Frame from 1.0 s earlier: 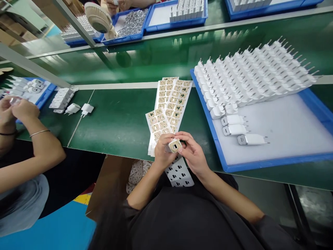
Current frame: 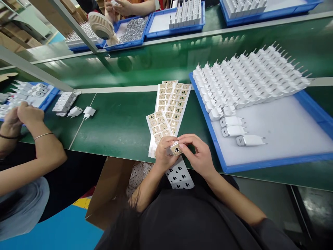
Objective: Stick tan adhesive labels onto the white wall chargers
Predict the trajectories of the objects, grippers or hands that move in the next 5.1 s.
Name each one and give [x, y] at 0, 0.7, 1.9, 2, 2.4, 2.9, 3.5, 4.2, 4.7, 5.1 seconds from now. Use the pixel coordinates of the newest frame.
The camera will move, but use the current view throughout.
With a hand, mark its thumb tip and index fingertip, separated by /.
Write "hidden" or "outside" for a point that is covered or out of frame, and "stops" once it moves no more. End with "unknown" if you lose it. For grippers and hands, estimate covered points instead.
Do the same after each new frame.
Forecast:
white wall charger: [174, 149] [174, 137] [97, 109] [94, 108] [89, 111] stops
tan adhesive label: hidden hidden hidden hidden hidden hidden hidden [176, 141] [182, 140] [184, 146]
partly used label sheet: [163, 135] [163, 135] [169, 148] [169, 147] [167, 145] [170, 148] [171, 138] [170, 141] [173, 122] [171, 128]
left hand: [183, 149]/[175, 145] [185, 141]/[174, 130] [102, 110]/[97, 106] [100, 110]/[94, 106] [108, 109]/[103, 105] [157, 154]/[158, 151] [167, 151]/[166, 143] [166, 145]/[162, 136] [176, 144]/[178, 136] [181, 145]/[183, 145]
right hand: [181, 144]/[178, 145] [114, 167]/[109, 170] [174, 161]/[168, 157] [175, 160]/[169, 157] [176, 159]/[168, 156] [175, 159]/[170, 154] [174, 156]/[170, 150] [177, 143]/[179, 145] [187, 142]/[187, 145] [189, 148]/[187, 147]

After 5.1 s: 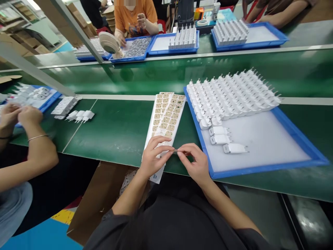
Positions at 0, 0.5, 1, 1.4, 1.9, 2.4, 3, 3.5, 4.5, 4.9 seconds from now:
white wall charger: [235, 149] [235, 149] [237, 151] [196, 156] [183, 156] [178, 159] [175, 155] stops
tan adhesive label: [174, 151] [209, 166] [245, 176] [204, 168] [188, 162] [186, 153] [181, 157] [178, 156] stops
left hand: [171, 150]/[173, 150] [214, 146]/[217, 139] [229, 156]/[244, 148] [195, 162]/[201, 146] [183, 164]/[180, 148] [189, 169]/[183, 154] [178, 161]/[175, 147] [177, 161]/[176, 149] stops
right hand: [179, 153]/[177, 152] [217, 168]/[216, 168] [254, 176]/[253, 176] [212, 165]/[209, 165] [196, 157]/[194, 159] [191, 151]/[190, 153] [184, 154]/[186, 156] [183, 154]/[184, 155] stops

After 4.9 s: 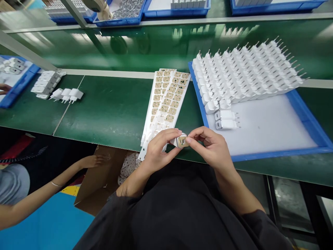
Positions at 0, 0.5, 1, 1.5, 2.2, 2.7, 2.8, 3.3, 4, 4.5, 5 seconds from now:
left hand: [180, 145]/[182, 135] [180, 143]/[178, 131] [181, 146]/[182, 133] [182, 147]/[183, 133] [181, 145]/[183, 133] [180, 144]/[183, 133] [180, 144]/[183, 133] [179, 143]/[183, 134] [182, 143]/[178, 137] [184, 143]/[180, 141] [185, 144]/[179, 141]
right hand: [186, 139]/[188, 140] [188, 140]/[190, 140] [187, 138]/[189, 140] [186, 138]/[190, 139] [186, 137]/[189, 139] [186, 136]/[187, 138] [185, 136]/[187, 137] [184, 135]/[186, 136] [175, 145]/[182, 132] [183, 138]/[183, 135] [187, 137]/[183, 134]

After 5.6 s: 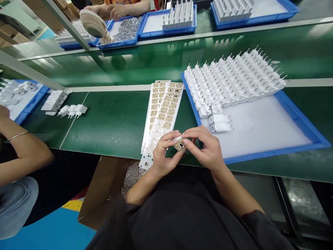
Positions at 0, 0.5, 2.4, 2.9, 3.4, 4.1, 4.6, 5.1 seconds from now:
white wall charger: [179, 143] [173, 141] [92, 106] [90, 109] stops
white wall charger: [220, 127] [220, 127] [220, 127] [224, 127] [184, 117] [147, 125] [143, 117] [149, 118]
partly used label sheet: [162, 125] [162, 125] [162, 125] [162, 125] [162, 125] [162, 125] [156, 130] [153, 138]
left hand: [183, 150]/[177, 143] [178, 148]/[171, 140] [102, 101]/[93, 95] [222, 138]/[222, 125] [185, 126]/[184, 110] [149, 124]/[147, 118] [144, 118]/[145, 117] [153, 116]/[154, 115]

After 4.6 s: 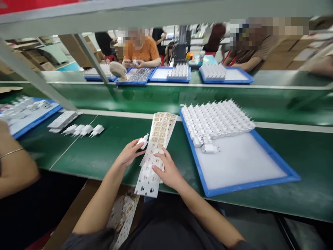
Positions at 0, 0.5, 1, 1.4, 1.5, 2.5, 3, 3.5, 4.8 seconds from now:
white wall charger: [143, 142] [147, 142] [151, 142] [152, 143] [152, 139] [135, 140] [111, 141] [149, 145] [160, 156]
partly used label sheet: [155, 154] [152, 160] [151, 162] [152, 163] [153, 161] [139, 156] [119, 161] [139, 212] [185, 157]
blue tray of chargers: [229, 144] [229, 144] [229, 144] [229, 144] [229, 144] [229, 144] [215, 144] [186, 130] [182, 132]
left hand: [144, 143]/[145, 142] [152, 142]/[153, 141] [157, 143]/[156, 142] [157, 143]/[157, 143] [156, 142]/[156, 142] [138, 140]/[139, 141] [108, 142]/[113, 140] [131, 164]/[158, 137] [162, 160]/[160, 150]
right hand: [152, 168]/[152, 157] [161, 161]/[161, 150] [161, 162]/[160, 151] [164, 164]/[163, 152] [164, 162]/[163, 151] [265, 153]/[273, 146] [250, 154]/[250, 149] [208, 151]/[220, 135] [175, 158]/[171, 154]

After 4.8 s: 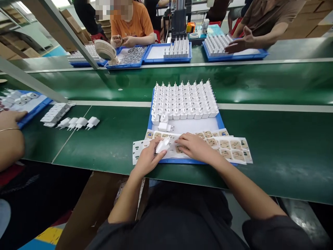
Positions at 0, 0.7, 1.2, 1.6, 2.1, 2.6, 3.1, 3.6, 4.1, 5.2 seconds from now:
white wall charger: [163, 145] [164, 146] [164, 138] [172, 149] [176, 154] [176, 147] [172, 145] [182, 160] stops
tan adhesive label: hidden hidden hidden hidden hidden [197, 159] [189, 171] [188, 170] [189, 163] [187, 161]
partly used label sheet: [190, 149] [189, 149] [188, 149] [183, 156] [186, 162] [189, 159] stops
left hand: [165, 150]/[163, 140] [166, 150]/[162, 140] [167, 142]/[162, 134] [174, 153]/[170, 143] [178, 161]/[174, 147] [179, 153]/[174, 141] [173, 144]/[174, 138] [185, 170]/[181, 148] [186, 165]/[186, 154] [184, 163]/[186, 154]
right hand: [179, 148]/[175, 144] [178, 151]/[176, 140] [183, 150]/[180, 150] [188, 167]/[184, 167] [186, 163]/[183, 161] [200, 160]/[198, 161] [195, 166]/[195, 168] [194, 165]/[195, 165] [194, 157]/[197, 152] [192, 158]/[196, 152]

